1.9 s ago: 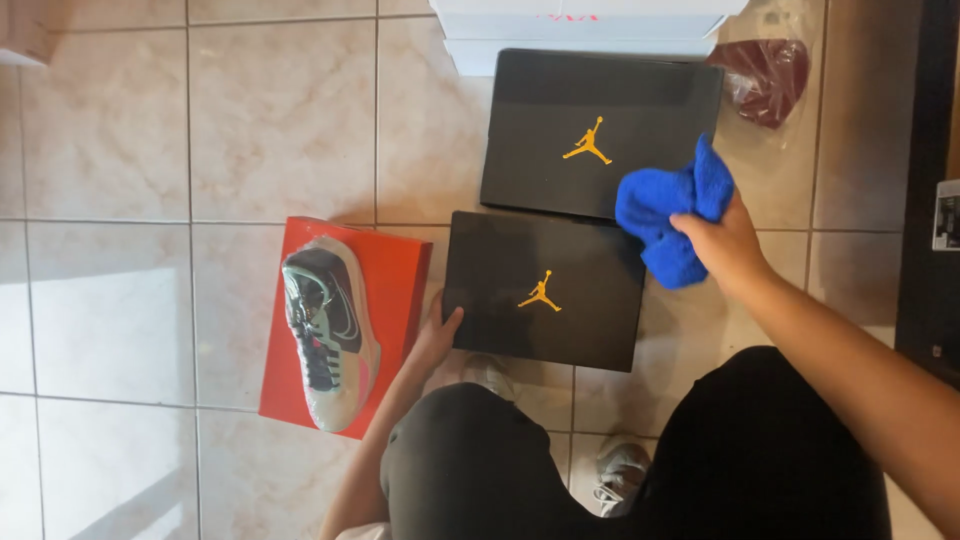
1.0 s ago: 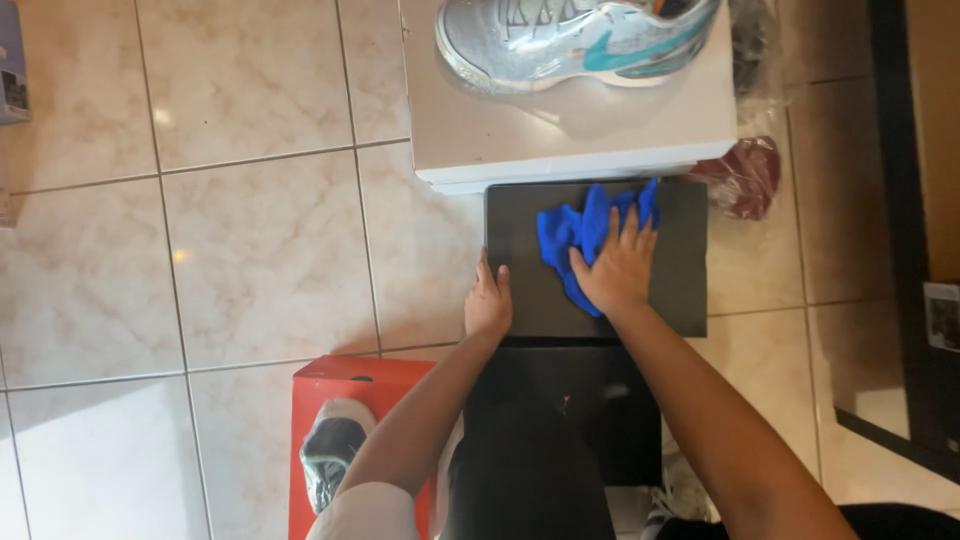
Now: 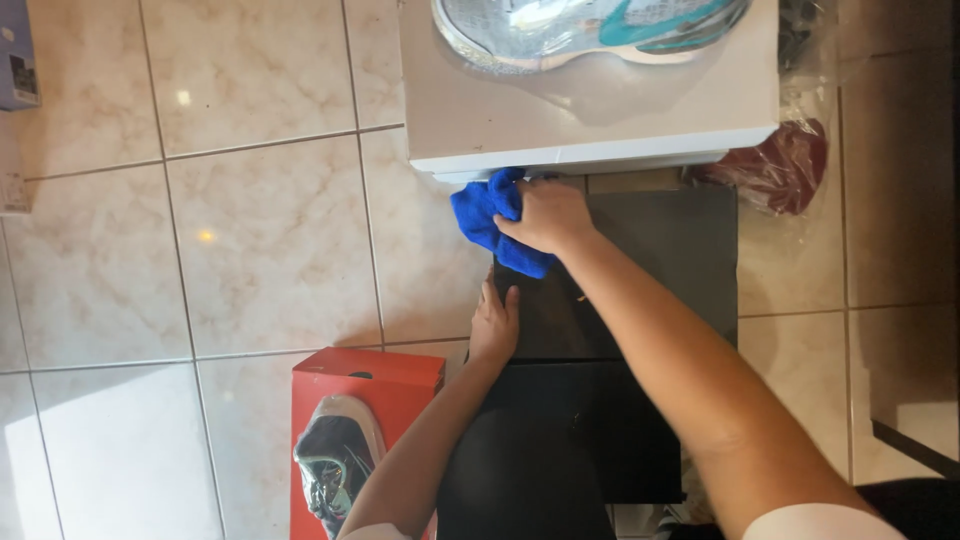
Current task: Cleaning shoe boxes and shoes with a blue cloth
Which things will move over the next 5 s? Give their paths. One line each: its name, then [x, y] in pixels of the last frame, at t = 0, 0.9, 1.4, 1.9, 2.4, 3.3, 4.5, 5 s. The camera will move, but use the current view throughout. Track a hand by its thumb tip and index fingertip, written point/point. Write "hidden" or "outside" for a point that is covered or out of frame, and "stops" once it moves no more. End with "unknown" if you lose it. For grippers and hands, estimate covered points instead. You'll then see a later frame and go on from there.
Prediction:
blue cloth: [497, 222] [659, 242] [560, 228] [570, 239] [630, 240] [593, 256] [651, 245] [643, 260]
black Jordan shoe box with gold logo: [615, 276] [609, 324] [606, 317] [602, 322] [598, 322] [607, 313] [587, 294] [587, 291]
left hand: [513, 290]/[493, 272] [507, 268]/[493, 251] [506, 266]/[491, 248] [503, 272]/[489, 255] [501, 271]/[487, 253] [502, 265]/[490, 245] [477, 255]/[463, 238] [476, 253]/[463, 237]
right hand: [500, 221]/[528, 203] [640, 221]/[675, 226] [546, 215]/[577, 217] [547, 233]/[576, 234] [615, 230]/[648, 219] [583, 288]/[604, 228] [631, 270]/[656, 212] [623, 284]/[657, 231]

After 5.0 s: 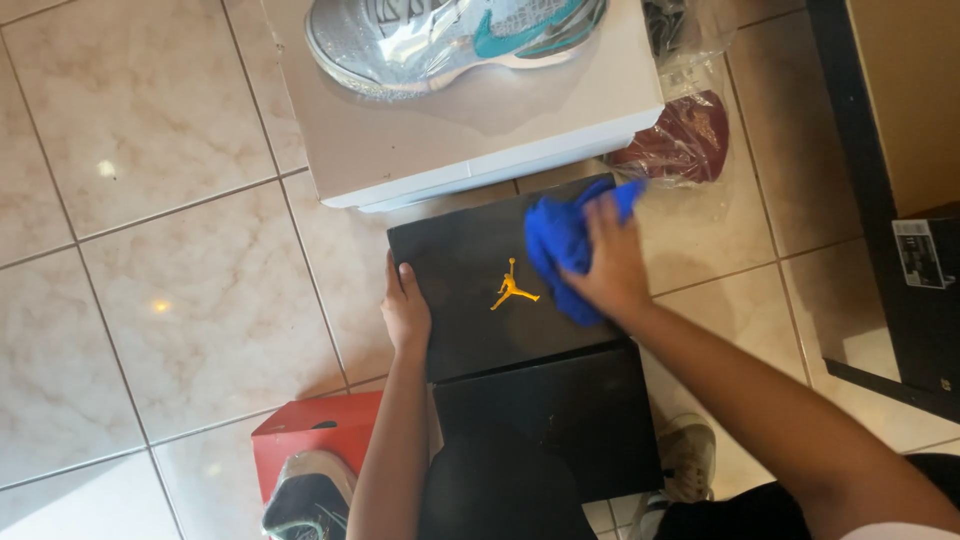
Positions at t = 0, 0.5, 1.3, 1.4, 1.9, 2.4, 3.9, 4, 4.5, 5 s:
blue cloth: [570, 243] [612, 243] [646, 318] [653, 295] [568, 317] [595, 324] [429, 273] [401, 269] [424, 291] [425, 341]
black Jordan shoe box with gold logo: [516, 283] [519, 279] [527, 279] [528, 273] [531, 265] [530, 269] [528, 266] [525, 266] [524, 262] [508, 261]
left hand: [404, 262]/[391, 247] [406, 260]/[395, 246] [415, 261]/[399, 247] [417, 260]/[401, 245] [419, 256]/[404, 243] [418, 257]/[404, 244] [402, 243]/[394, 228] [408, 249]/[392, 229] [390, 261]/[410, 265] [416, 314]/[385, 301]
right hand: [556, 270]/[579, 213] [590, 253]/[613, 242] [617, 315]/[644, 303] [632, 294]/[644, 301] [551, 307]/[544, 314] [549, 334]/[581, 336] [546, 293]/[550, 242] [545, 296]/[548, 244] [544, 296]/[547, 243] [527, 291]/[525, 236]

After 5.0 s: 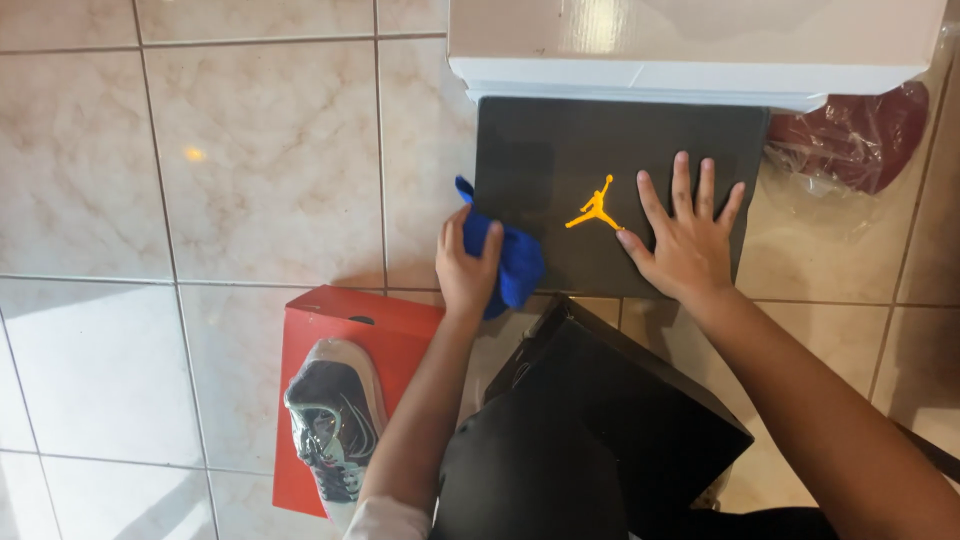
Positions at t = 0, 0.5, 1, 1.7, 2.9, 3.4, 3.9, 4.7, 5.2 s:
blue cloth: [501, 258] [518, 249] [572, 239] [650, 249] [736, 89] [569, 72] [526, 89] [685, 69] [506, 100]
black Jordan shoe box with gold logo: [612, 199] [609, 192] [601, 197] [600, 194] [562, 178] [555, 167] [572, 177] [577, 177] [588, 177]
left hand: [501, 227]/[471, 204] [579, 244]/[566, 209] [504, 160]/[494, 120] [488, 166]/[477, 123] [369, 88]/[357, 24] [368, 56]/[358, 0] [372, 58]/[390, 4] [374, 56]/[379, 2] [374, 65]/[386, 18]
right hand: [622, 237]/[640, 177] [621, 224]/[643, 168] [553, 278]/[552, 222] [638, 302]/[613, 242] [668, 90]/[761, 86] [530, 92]/[578, 43] [496, 119]/[500, 74] [602, 101]/[663, 39] [491, 133]/[460, 103]

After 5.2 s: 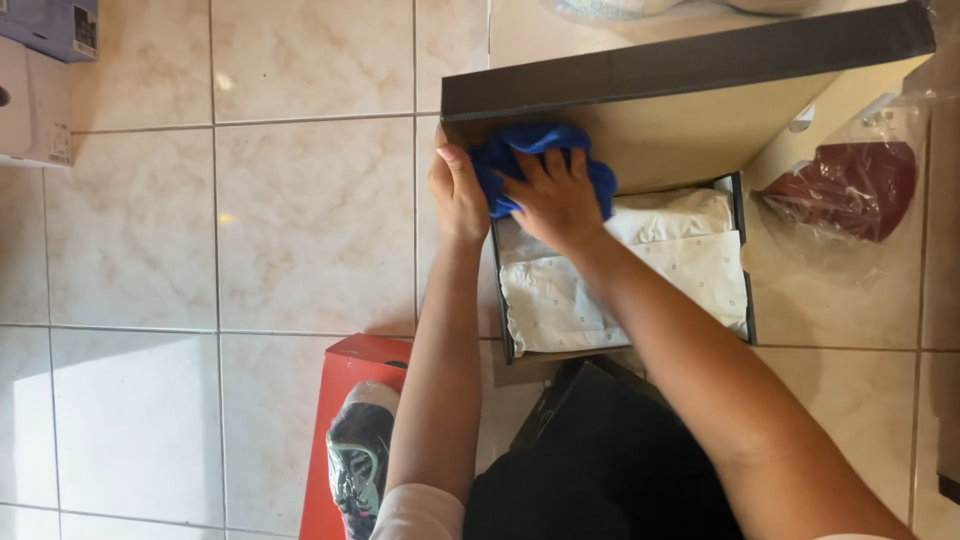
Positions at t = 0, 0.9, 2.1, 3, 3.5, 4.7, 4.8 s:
blue cloth: [540, 168] [608, 223] [757, 335] outside outside outside outside
black Jordan shoe box with gold logo: [622, 233] [617, 228] [597, 259] [782, 293] outside outside outside
left hand: [438, 142]/[446, 104] [443, 164]/[462, 128] [507, 275]/[474, 256] [632, 310]/[618, 271] outside/[950, 171] outside outside
right hand: [525, 196]/[500, 171] [630, 249]/[588, 237] [705, 287]/[712, 280] outside outside outside outside

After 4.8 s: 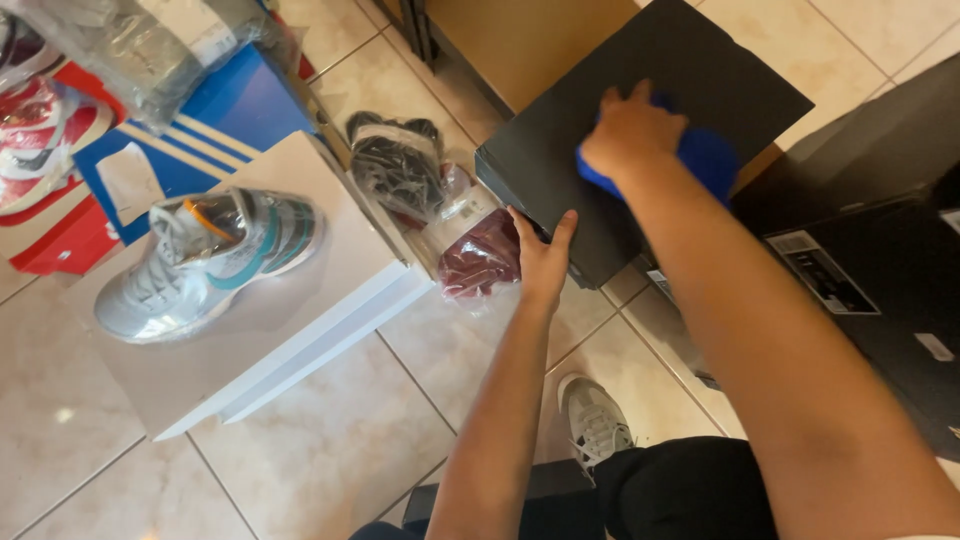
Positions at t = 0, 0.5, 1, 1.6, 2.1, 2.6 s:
blue cloth: [672, 154] [697, 154] [653, 145] [649, 156] [645, 149] [647, 170]
black Jordan shoe box with gold logo: [638, 135] [657, 132] [679, 115] [591, 116] stops
left hand: [569, 218]/[511, 212] [595, 218]/[529, 204] [618, 195]/[559, 164] [528, 191]/[482, 165] [499, 192]/[480, 181] [501, 197]/[482, 189]
right hand: [599, 141]/[617, 92] [621, 124]/[641, 82] [614, 102]/[614, 73] [702, 94]/[757, 82] [711, 112]/[750, 97] [712, 112]/[751, 98]

